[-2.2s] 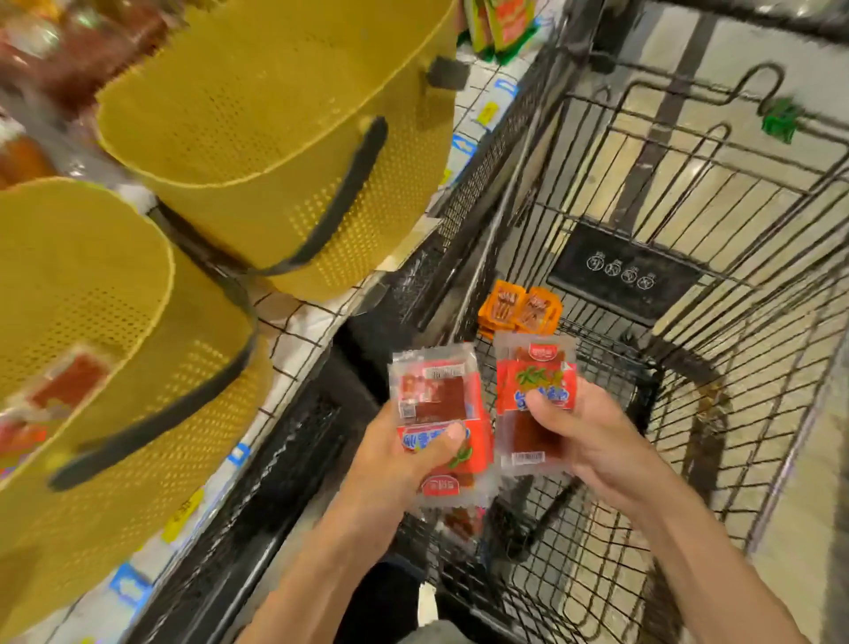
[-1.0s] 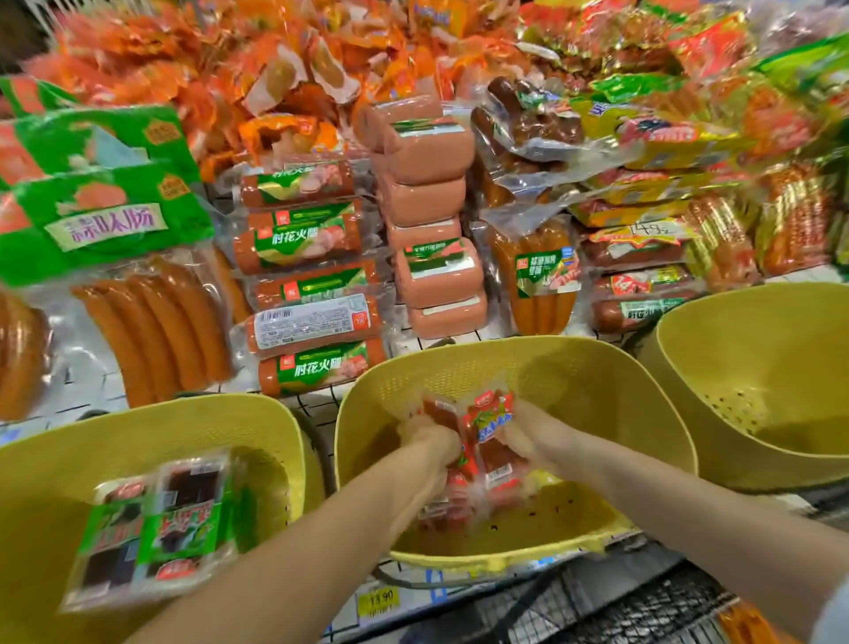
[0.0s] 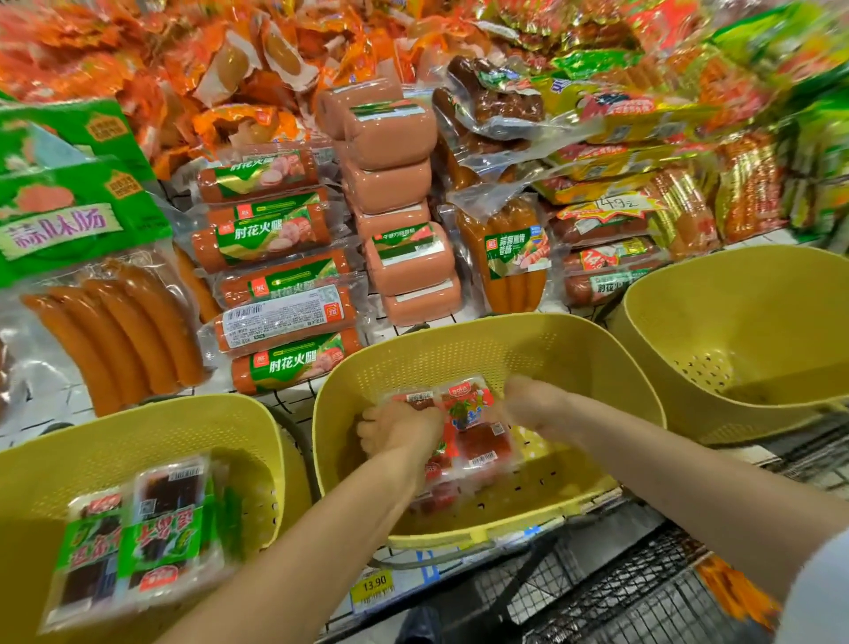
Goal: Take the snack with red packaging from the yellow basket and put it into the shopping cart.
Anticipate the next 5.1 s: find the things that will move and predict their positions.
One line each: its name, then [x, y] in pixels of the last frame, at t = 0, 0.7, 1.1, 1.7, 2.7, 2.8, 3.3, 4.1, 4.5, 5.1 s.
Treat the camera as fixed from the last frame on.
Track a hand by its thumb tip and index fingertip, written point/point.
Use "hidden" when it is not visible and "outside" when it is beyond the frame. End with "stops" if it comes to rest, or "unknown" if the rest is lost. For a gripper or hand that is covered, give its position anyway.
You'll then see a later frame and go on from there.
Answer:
red snack packets: hidden hidden outside outside outside outside outside [775, 641] [674, 505] [436, 407]
red snack packets: hidden hidden outside outside outside outside outside outside [816, 509] [490, 392]
left hand: [436, 419]/[374, 419] outside unknown
right hand: [486, 407]/[498, 393] outside outside outside outside outside outside outside [831, 514]/[779, 455] [509, 397]/[507, 392]

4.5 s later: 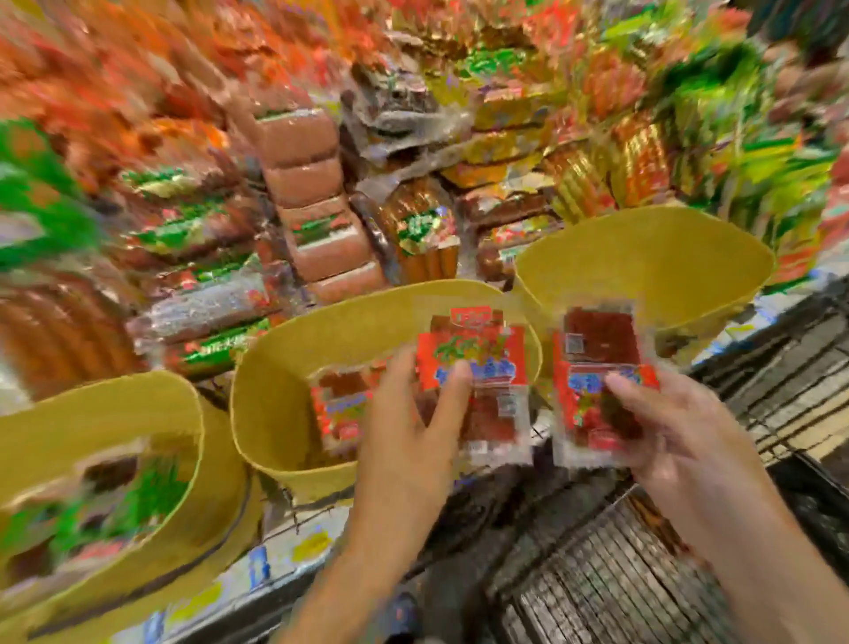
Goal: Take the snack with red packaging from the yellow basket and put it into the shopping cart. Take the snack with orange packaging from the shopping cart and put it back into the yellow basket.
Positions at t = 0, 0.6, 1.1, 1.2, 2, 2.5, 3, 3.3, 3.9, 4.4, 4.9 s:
red snack packets: [474, 385] [350, 370] [337, 392] [340, 394] [362, 407] [362, 407] [362, 407] [362, 407] hidden hidden hidden
red snack packets: [601, 385] [405, 356] [393, 381] [393, 382] [400, 384] [400, 384] hidden hidden hidden hidden hidden
metal shopping cart: [677, 558] [677, 558] [677, 558] [677, 558] [677, 558] [677, 558] [823, 643] [823, 606] outside outside outside
left hand: [473, 360]/[472, 352] [336, 364]/[342, 364] [318, 385]/[321, 386] [315, 391]/[322, 390] [359, 330]/[339, 318] outside/[615, 640] outside outside/[565, 635] [669, 564]/[672, 559] [718, 566]/[725, 556] [738, 546]/[754, 541]
right hand: [611, 387]/[582, 351] [424, 360]/[421, 355] [404, 373]/[410, 373] [408, 375]/[409, 374] [414, 336]/[418, 317] outside outside outside outside outside outside

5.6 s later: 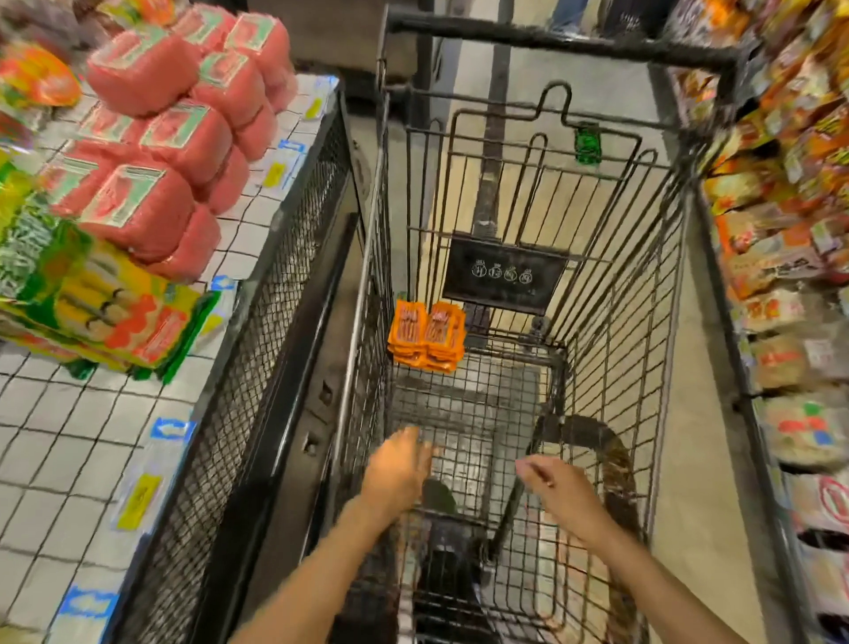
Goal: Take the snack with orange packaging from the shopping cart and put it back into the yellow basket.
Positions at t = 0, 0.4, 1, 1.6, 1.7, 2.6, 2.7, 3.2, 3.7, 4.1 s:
orange snack packets: [409, 327] [409, 327] [408, 325] [414, 330] [415, 330] [410, 329] [414, 326] [425, 328] [279, 309] hidden
orange snack packets: [444, 329] [444, 329] [445, 327] [446, 329] [447, 329] [446, 326] [455, 323] [490, 326] [397, 295] hidden
right hand: [518, 469]/[509, 476] [465, 331]/[465, 346] [437, 327]/[444, 334] [436, 327]/[441, 333] [436, 329]/[445, 334] [431, 327]/[442, 328] [439, 325]/[446, 323] [490, 331]/[476, 323] [376, 307]/[359, 284] unknown

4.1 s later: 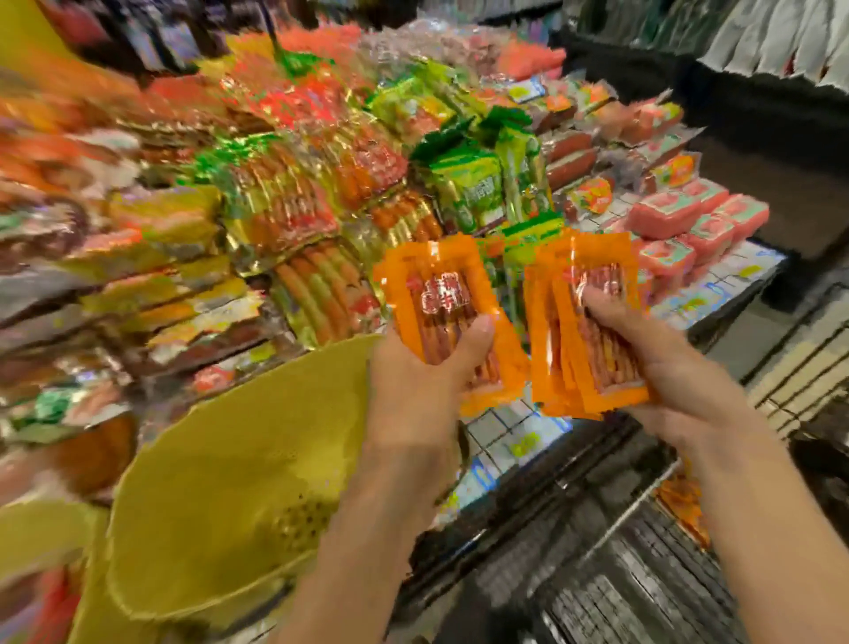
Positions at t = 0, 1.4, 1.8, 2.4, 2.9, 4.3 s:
orange snack packets: [448, 321] hidden hidden [286, 526] [349, 462] hidden
orange snack packets: [589, 323] hidden hidden [340, 495] hidden hidden
orange snack packets: hidden hidden hidden hidden [722, 482] [695, 487]
orange snack packets: hidden hidden hidden hidden [762, 515] [713, 524]

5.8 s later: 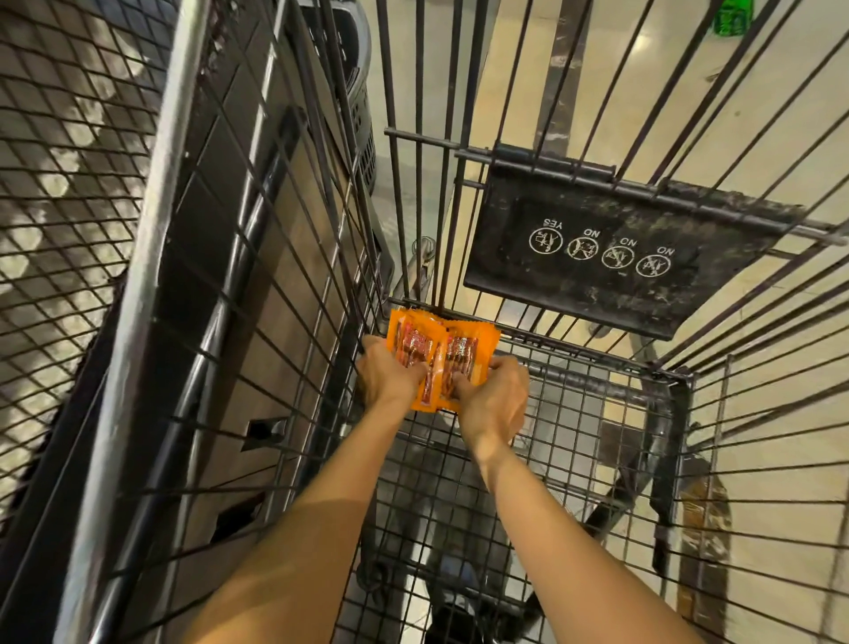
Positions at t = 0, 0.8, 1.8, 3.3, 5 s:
orange snack packets: [415, 353] [414, 354] outside hidden hidden
orange snack packets: [466, 363] [464, 357] [567, 608] hidden hidden
left hand: [424, 364]/[392, 344] [436, 362]/[420, 347] outside unknown
right hand: [461, 369]/[485, 364] [460, 354]/[460, 358] outside/[461, 506] unknown

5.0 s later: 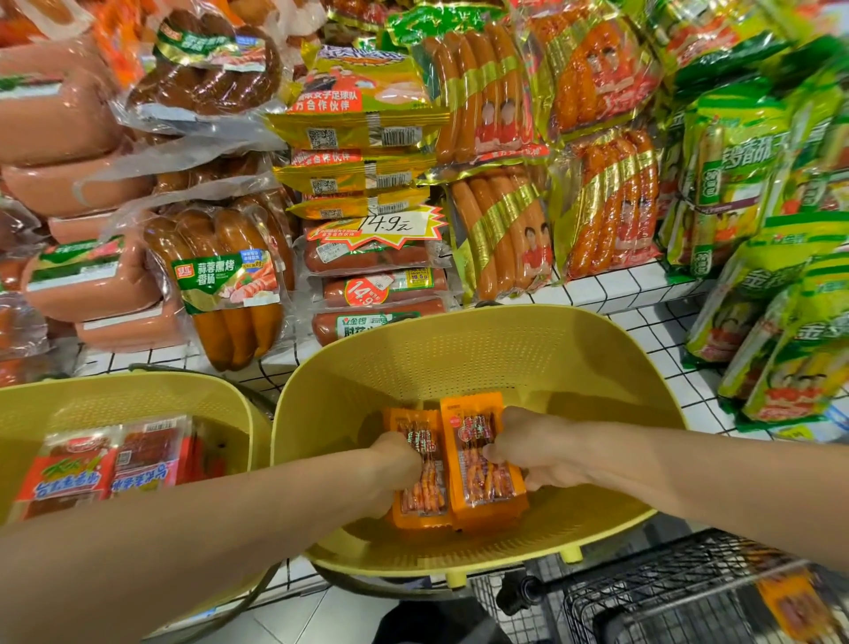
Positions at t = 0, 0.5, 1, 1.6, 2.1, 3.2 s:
orange snack packets: hidden [428, 468] [566, 547] hidden hidden hidden
orange snack packets: hidden [494, 451] [634, 524] hidden hidden hidden
orange snack packets: hidden hidden hidden outside [781, 564] [834, 591]
orange snack packet: [799, 607] [799, 607] [799, 607] [799, 607] [801, 612] outside

